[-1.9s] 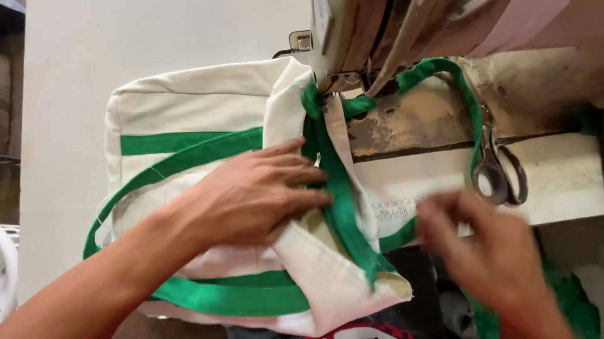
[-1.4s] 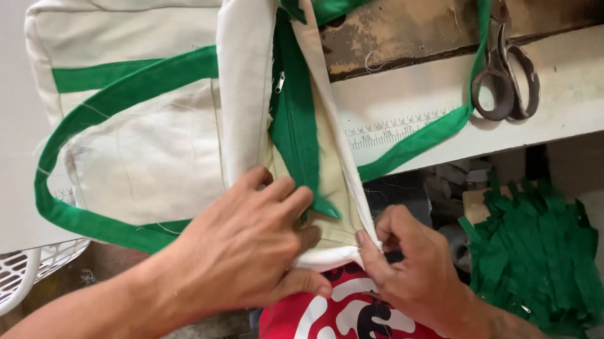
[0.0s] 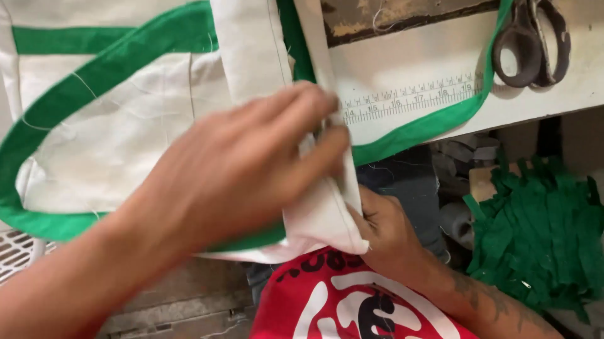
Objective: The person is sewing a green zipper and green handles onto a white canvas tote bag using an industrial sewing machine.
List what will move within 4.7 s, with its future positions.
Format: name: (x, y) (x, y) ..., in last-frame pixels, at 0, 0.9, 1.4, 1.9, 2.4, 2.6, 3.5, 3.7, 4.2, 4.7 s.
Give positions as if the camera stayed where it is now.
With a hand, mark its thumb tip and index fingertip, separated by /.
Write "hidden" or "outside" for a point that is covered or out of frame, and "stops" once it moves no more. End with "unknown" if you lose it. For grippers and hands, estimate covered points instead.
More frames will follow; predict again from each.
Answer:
white canvas tote bag with green handles and zipper: (184, 108) (181, 129) (192, 121) (173, 118) (174, 116) (177, 110) (177, 112) (181, 115) (174, 107) (173, 98)
left hand: (292, 173)/(294, 137) (281, 183)/(328, 153) (270, 180)/(327, 153) (312, 122)/(277, 38) (311, 106)/outside outside (304, 112)/(316, 73) (304, 117)/(315, 73) outside (294, 81)/(290, 35)
right hand: (341, 201)/(344, 214) (360, 197)/(377, 218) (357, 197)/(376, 220) (354, 207)/(371, 228) (354, 206)/(357, 222) (347, 205)/(354, 220) (354, 175)/(379, 157) (323, 107)/(308, 36) (318, 113)/(300, 32) (318, 112)/(300, 25)

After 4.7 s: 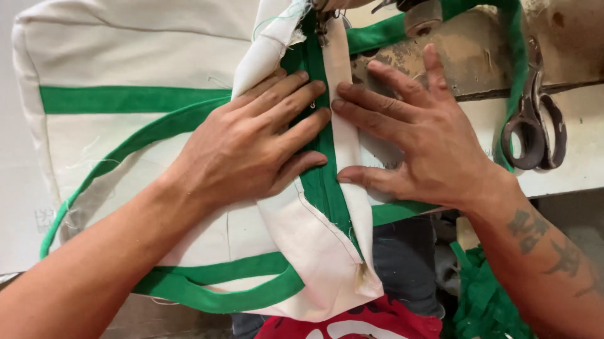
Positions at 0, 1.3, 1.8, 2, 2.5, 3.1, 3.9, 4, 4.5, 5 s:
white canvas tote bag with green handles and zipper: (203, 160) (194, 130) (209, 143) (209, 142) (202, 148) (204, 146) (204, 145) (205, 148) (199, 130) (152, 56)
left hand: (329, 155)/(327, 111) (337, 183)/(358, 121) (361, 288)/(358, 256) (351, 244)/(364, 212) (326, 241)/(347, 193) (320, 216)/(349, 177) (336, 180)/(331, 149) (335, 182)/(340, 156) (322, 164)/(338, 127) (289, 101)/(310, 63)
right hand: (343, 180)/(335, 100) (347, 129)/(328, 65) (359, 228)/(384, 196) (364, 231)/(378, 220) (356, 233)/(364, 238) (369, 196)/(373, 169) (344, 211)/(342, 132) (342, 212)/(341, 133) (339, 187)/(333, 108) (316, 122)/(306, 51)

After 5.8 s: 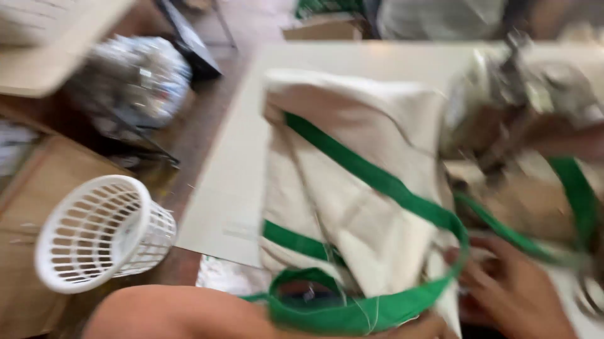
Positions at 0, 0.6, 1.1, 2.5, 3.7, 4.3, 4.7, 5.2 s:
white canvas tote bag with green handles and zipper: (354, 212) (358, 186) (354, 186) (355, 181) (352, 180) (347, 164) (342, 149) (343, 189)
right hand: (456, 247)/(462, 240) (463, 260)/(452, 280) (438, 248)/(459, 270) (448, 260)/(451, 247) (426, 264)/(437, 215) (427, 243)/(435, 196) (434, 221)/(439, 179) (434, 298)/(400, 254)

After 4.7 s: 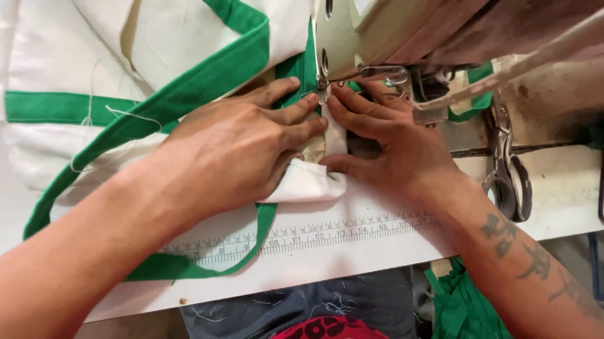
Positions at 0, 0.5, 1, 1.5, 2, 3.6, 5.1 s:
white canvas tote bag with green handles and zipper: (165, 80) (176, 169) (167, 176) (161, 160) (163, 159) (171, 152) (296, 188)
right hand: (331, 163)/(330, 101) (342, 292)/(294, 242) outside/(394, 329) (393, 163)/(405, 159) (345, 193)/(356, 180) (331, 193)/(330, 143) (366, 262)/(359, 213)

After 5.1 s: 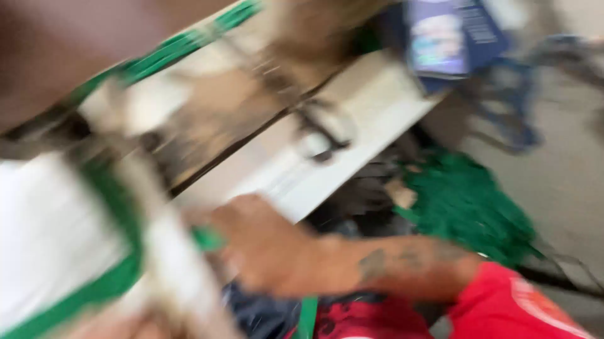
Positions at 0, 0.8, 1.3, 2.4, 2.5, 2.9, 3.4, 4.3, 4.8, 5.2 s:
white canvas tote bag with green handles and zipper: (85, 254) outside outside outside outside outside outside outside (6, 330) outside
right hand: (216, 263)/(188, 229) (208, 257)/(226, 260) (231, 256)/(246, 269) (220, 293)/(227, 291) (220, 301)/(232, 301) (248, 225)/(230, 200) (178, 244)/(137, 204) (172, 232)/(139, 185) (160, 212)/(123, 169) (222, 239)/(223, 217)

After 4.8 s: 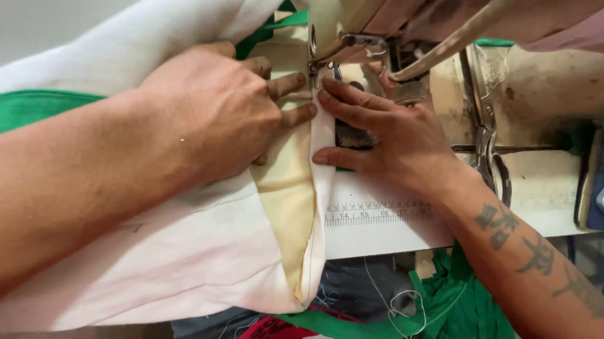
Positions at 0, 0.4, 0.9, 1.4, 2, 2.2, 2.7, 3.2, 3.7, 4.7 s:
white canvas tote bag with green handles and zipper: (146, 160) (146, 197) (206, 251) (209, 244) (207, 232) (203, 230) (196, 230) (193, 216) (180, 196) hidden
left hand: (262, 126)/(307, 115) (276, 331)/(265, 334) (280, 186)/(288, 149) (307, 202)/(318, 176) (305, 205)/(334, 162) (310, 212)/(342, 169) (281, 194)/(311, 154) (291, 197)/(327, 161) (283, 176)/(324, 142) unknown
right hand: (321, 153)/(321, 92) (379, 223)/(390, 203) (337, 250)/(361, 242) (341, 262)/(343, 278) (385, 176)/(377, 155) (393, 180)/(374, 148) (327, 199)/(328, 144) (331, 199)/(327, 145) (327, 178)/(325, 126) (345, 270)/(351, 213)

